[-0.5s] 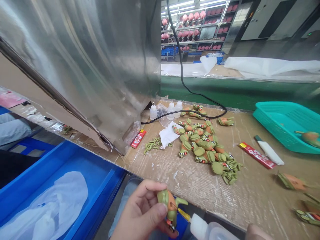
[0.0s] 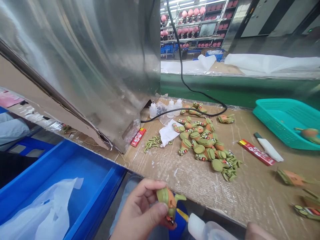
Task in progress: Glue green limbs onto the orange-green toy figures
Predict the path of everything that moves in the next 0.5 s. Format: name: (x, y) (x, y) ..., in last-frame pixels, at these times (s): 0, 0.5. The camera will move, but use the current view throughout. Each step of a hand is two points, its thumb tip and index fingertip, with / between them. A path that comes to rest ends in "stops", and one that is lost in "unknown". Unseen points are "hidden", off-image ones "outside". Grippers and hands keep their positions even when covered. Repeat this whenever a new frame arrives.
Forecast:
orange-green toy figure: (167, 205) (156, 187)
small green toy limb: (181, 197) (166, 179)
left hand: (165, 204)/(165, 186) (157, 182)/(154, 173)

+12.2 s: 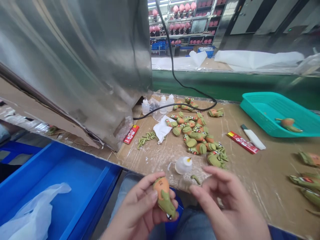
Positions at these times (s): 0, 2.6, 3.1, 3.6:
orange-green toy figure: (165, 197) (164, 204) (163, 204) (158, 195)
small green toy limb: hidden (178, 198) (176, 196) (170, 188)
left hand: (160, 190)/(165, 175) (162, 198)/(161, 185) (161, 197)/(159, 185) (159, 188)/(156, 178)

